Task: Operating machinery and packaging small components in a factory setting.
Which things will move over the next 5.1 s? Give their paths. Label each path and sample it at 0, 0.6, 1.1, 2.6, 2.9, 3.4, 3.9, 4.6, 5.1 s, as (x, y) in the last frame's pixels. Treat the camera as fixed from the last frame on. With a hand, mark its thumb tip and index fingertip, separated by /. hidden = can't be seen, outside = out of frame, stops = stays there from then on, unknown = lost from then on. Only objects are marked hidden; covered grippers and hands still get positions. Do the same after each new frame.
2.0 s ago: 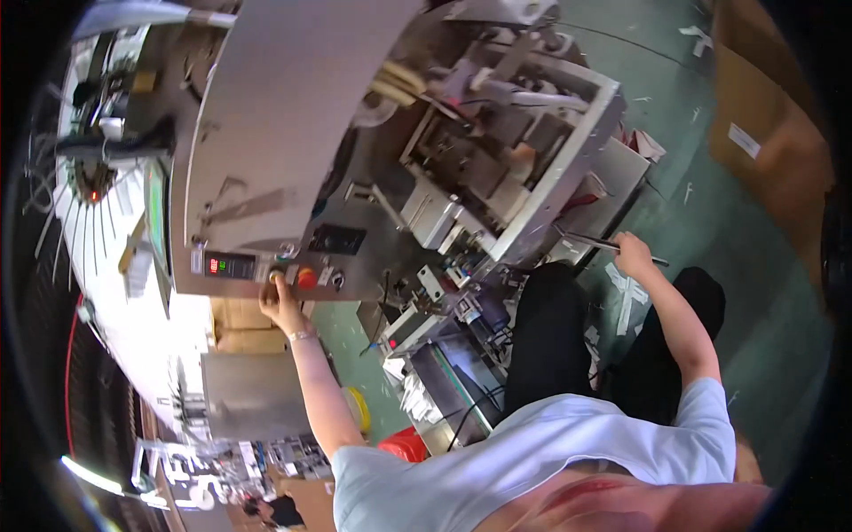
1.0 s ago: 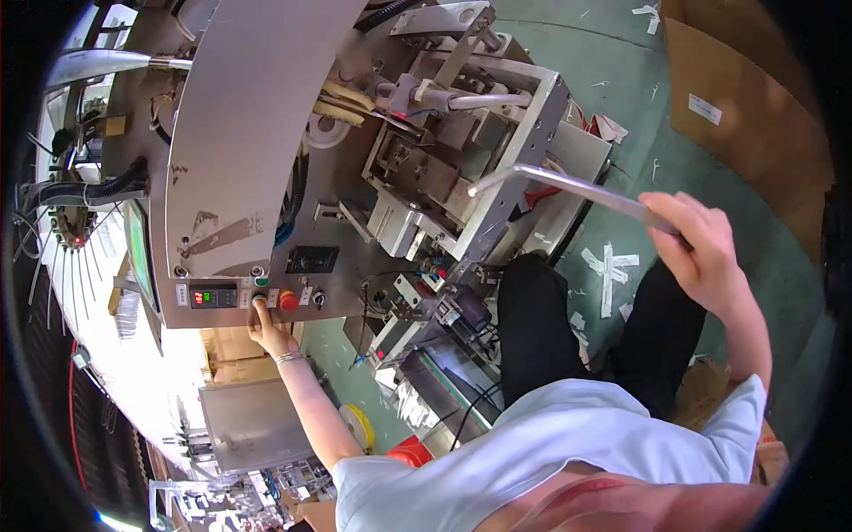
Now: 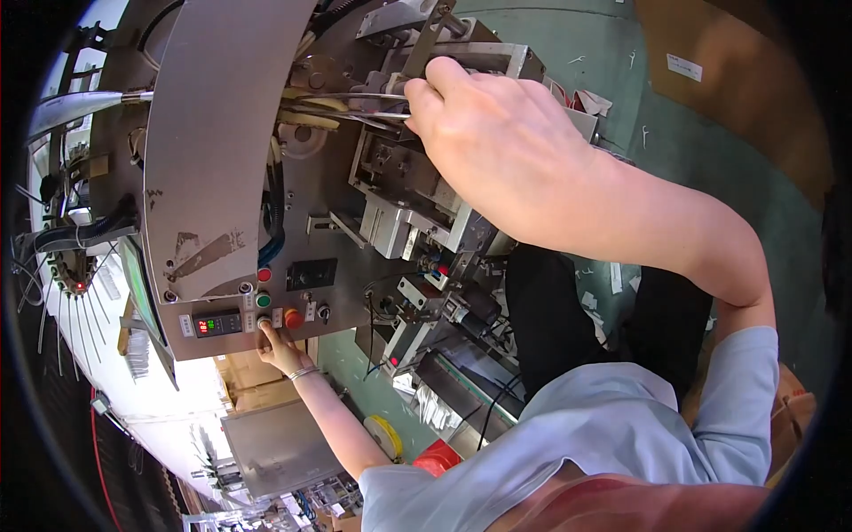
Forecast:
long bent metal tweezers: (386, 106) (367, 96) (395, 71) (542, 138) (565, 183) (612, 202) (605, 220) (426, 124) (317, 94)
white wrapping paper strip: hidden hidden (368, 108) (557, 241) hidden hidden hidden hidden hidden
left hand: (263, 322)/(263, 322) (265, 325)/(265, 326) (270, 341)/(269, 343) (550, 297)/(550, 283) (330, 327)/(330, 318) (104, 128)/(79, 110) (101, 127)/(87, 100) (92, 147)/(83, 105) (98, 147)/(86, 106)
right hand: (441, 136)/(439, 109) (430, 131)/(428, 112) (475, 102)/(464, 77) (629, 184)/(626, 153) (637, 215)/(632, 198) (650, 231)/(646, 224) (639, 248)/(636, 234) (499, 176)/(488, 132) (372, 151)/(370, 130)

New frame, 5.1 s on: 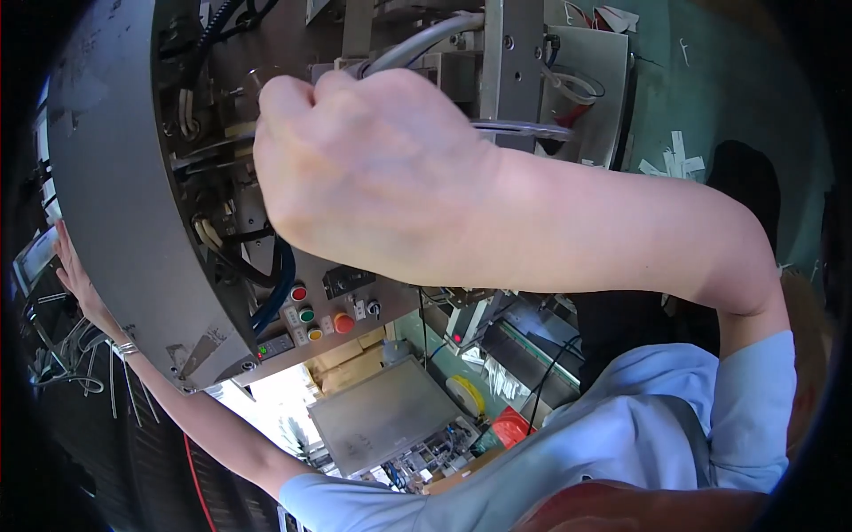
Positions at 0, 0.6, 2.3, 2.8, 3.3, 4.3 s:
long bent metal tweezers: (237, 146) (278, 129) hidden hidden hidden (342, 377)
white dental floss pick: hidden hidden (254, 150) (618, 282) (625, 307) hidden
left hand: (101, 247)/(72, 225) (112, 243)/(92, 225) (288, 152)/(298, 141) (607, 313)/(616, 307) (614, 331)/(621, 330) (483, 320)/(477, 314)
right hand: (329, 180)/(319, 155) (365, 164)/(354, 164) unknown

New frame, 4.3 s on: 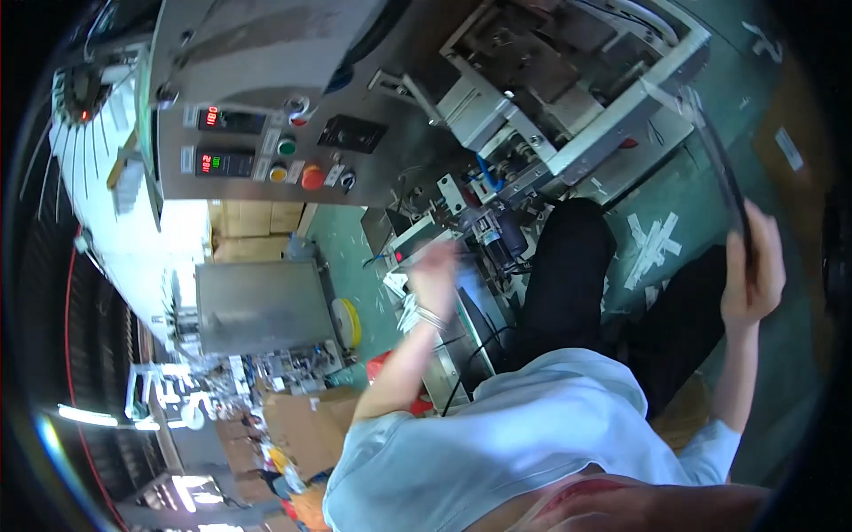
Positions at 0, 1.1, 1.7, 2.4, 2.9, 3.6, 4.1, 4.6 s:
long bent metal tweezers: (719, 160) (685, 300) (675, 298) (675, 288) (670, 244) (603, 159) stops
left hand: (448, 252)/(443, 243) (277, 172)/(273, 173) (295, 150)/(297, 157) (300, 122)/(322, 131) (555, 197)/(549, 184) (555, 152)/(541, 134) (571, 140)/(560, 129) (569, 143)/(565, 137)
right hand: (736, 232)/(743, 204) (686, 322)/(692, 314) (693, 314)/(696, 305) (694, 307)/(697, 299) (697, 246)/(698, 237) (656, 215)/(654, 192) (703, 260)/(715, 249) (707, 257)/(716, 247)

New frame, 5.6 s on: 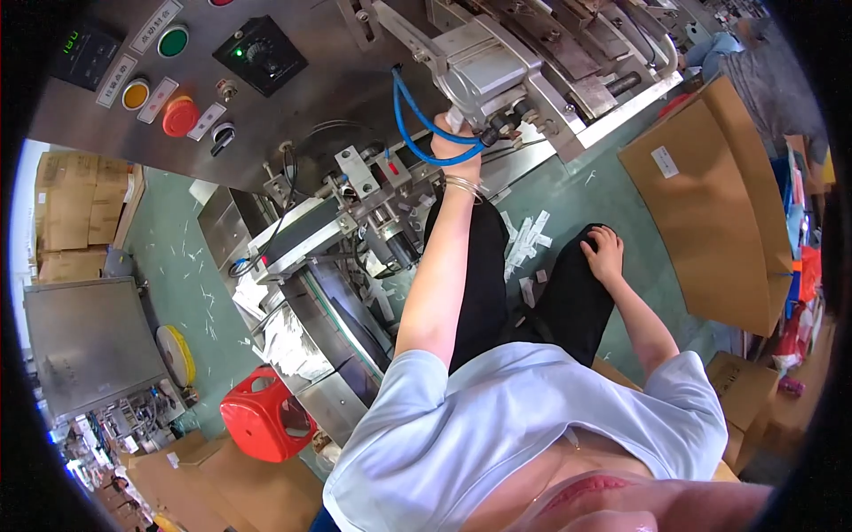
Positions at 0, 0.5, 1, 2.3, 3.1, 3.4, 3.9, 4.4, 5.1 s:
bunch of white packets: (455, 120) (463, 153) (470, 192) (520, 247) (524, 257) (524, 258) (247, 188) (310, 286) (383, 292)
left hand: (466, 123)/(460, 118) (476, 125)/(471, 119) (489, 190)/(497, 182) (331, 283)/(345, 281) (256, 304)/(238, 284) (258, 288)/(243, 269) (258, 270)/(256, 265) (252, 276)/(255, 271) (267, 290)/(256, 279)
right hand: (587, 243)/(594, 234) (587, 241)/(594, 232) (522, 205)/(514, 192) (503, 240)/(511, 239) (508, 255)/(514, 259) (508, 255)/(512, 260) (299, 172)/(241, 153) (339, 250)/(293, 245) (386, 298)/(378, 283)

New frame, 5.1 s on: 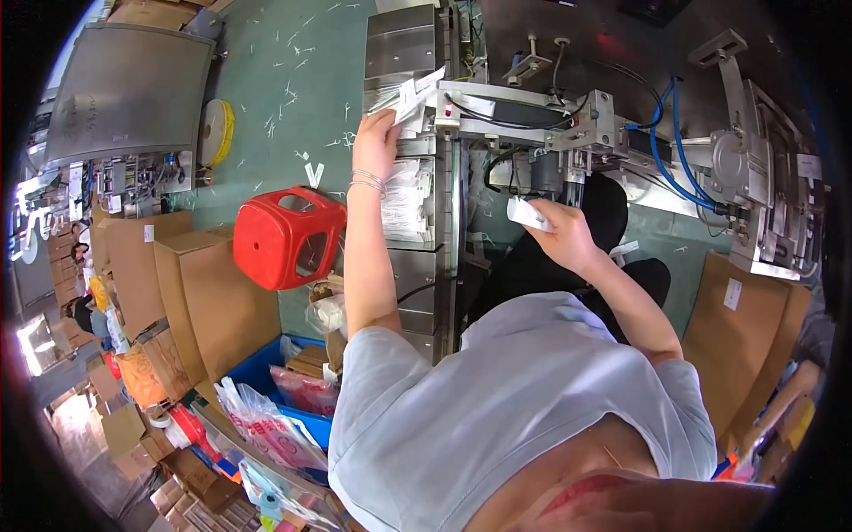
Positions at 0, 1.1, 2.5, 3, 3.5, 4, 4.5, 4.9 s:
bunch of white packets: (530, 215) (529, 193) (542, 187) (524, 199) (521, 204) (533, 204) (490, 152) (501, 201)
single white packet: (418, 90) (411, 97) (376, 97) (503, 205) hidden hidden hidden hidden
single white packet: hidden hidden hidden hidden hidden (397, 102) (446, 135) (486, 217)
left hand: (398, 129)/(396, 112) (412, 115)/(403, 110) (375, 87)/(379, 91) (382, 141)/(360, 127) (375, 124)/(362, 113) (392, 103)/(389, 99) (435, 150)/(444, 147) (374, 128)/(369, 118)
right hand: (529, 222)/(531, 206) (512, 174)/(511, 187) (504, 190)/(518, 186) (504, 200)/(506, 193) (499, 203)/(500, 208) (508, 209)/(510, 212) (462, 165)/(462, 166) (484, 192)/(478, 199)

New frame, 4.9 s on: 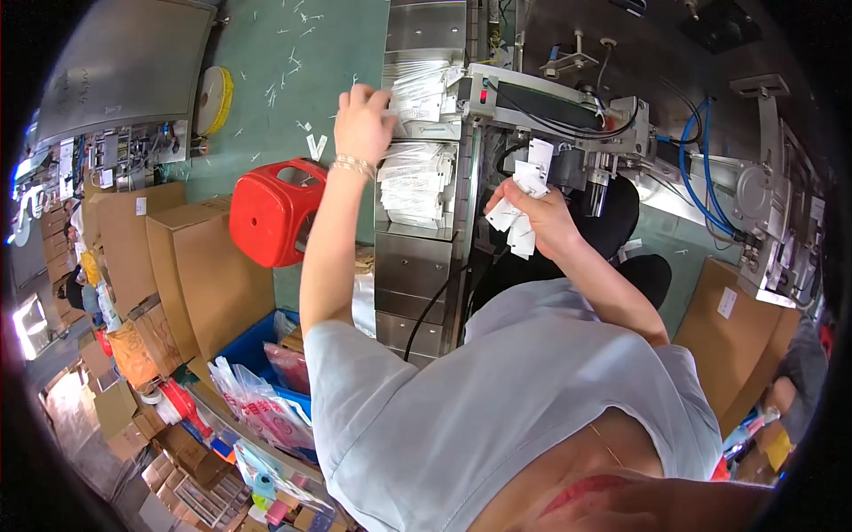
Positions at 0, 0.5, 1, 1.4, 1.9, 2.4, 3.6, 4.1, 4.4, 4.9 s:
bunch of white packets: (524, 196) (539, 178) (559, 183) (544, 166) (540, 223) (562, 246) (570, 295) (594, 266) (601, 256) (631, 270)
single white packet: hidden (406, 113) (423, 63) (445, 142) (531, 210) hidden hidden hidden hidden hidden
single white packet: hidden hidden hidden hidden hidden hidden hidden (430, 106) (398, 87) (402, 97)
left hand: (392, 105)/(387, 93) (396, 114)/(391, 105) (421, 67)/(417, 63) (445, 136)/(439, 131) (497, 199)/(499, 193) (394, 92)/(388, 93) (444, 129)/(443, 118) (427, 103)/(425, 104) (394, 82)/(396, 82) (406, 97)/(394, 88)
right hand: (509, 185)/(500, 191) (512, 174)/(510, 181) (535, 181)/(535, 184) (516, 178)/(520, 156) (524, 231)/(516, 217) (554, 273)/(552, 262) (562, 307)/(569, 282) (575, 286)/(580, 278) (576, 273)/(585, 269) (606, 272)/(613, 276)

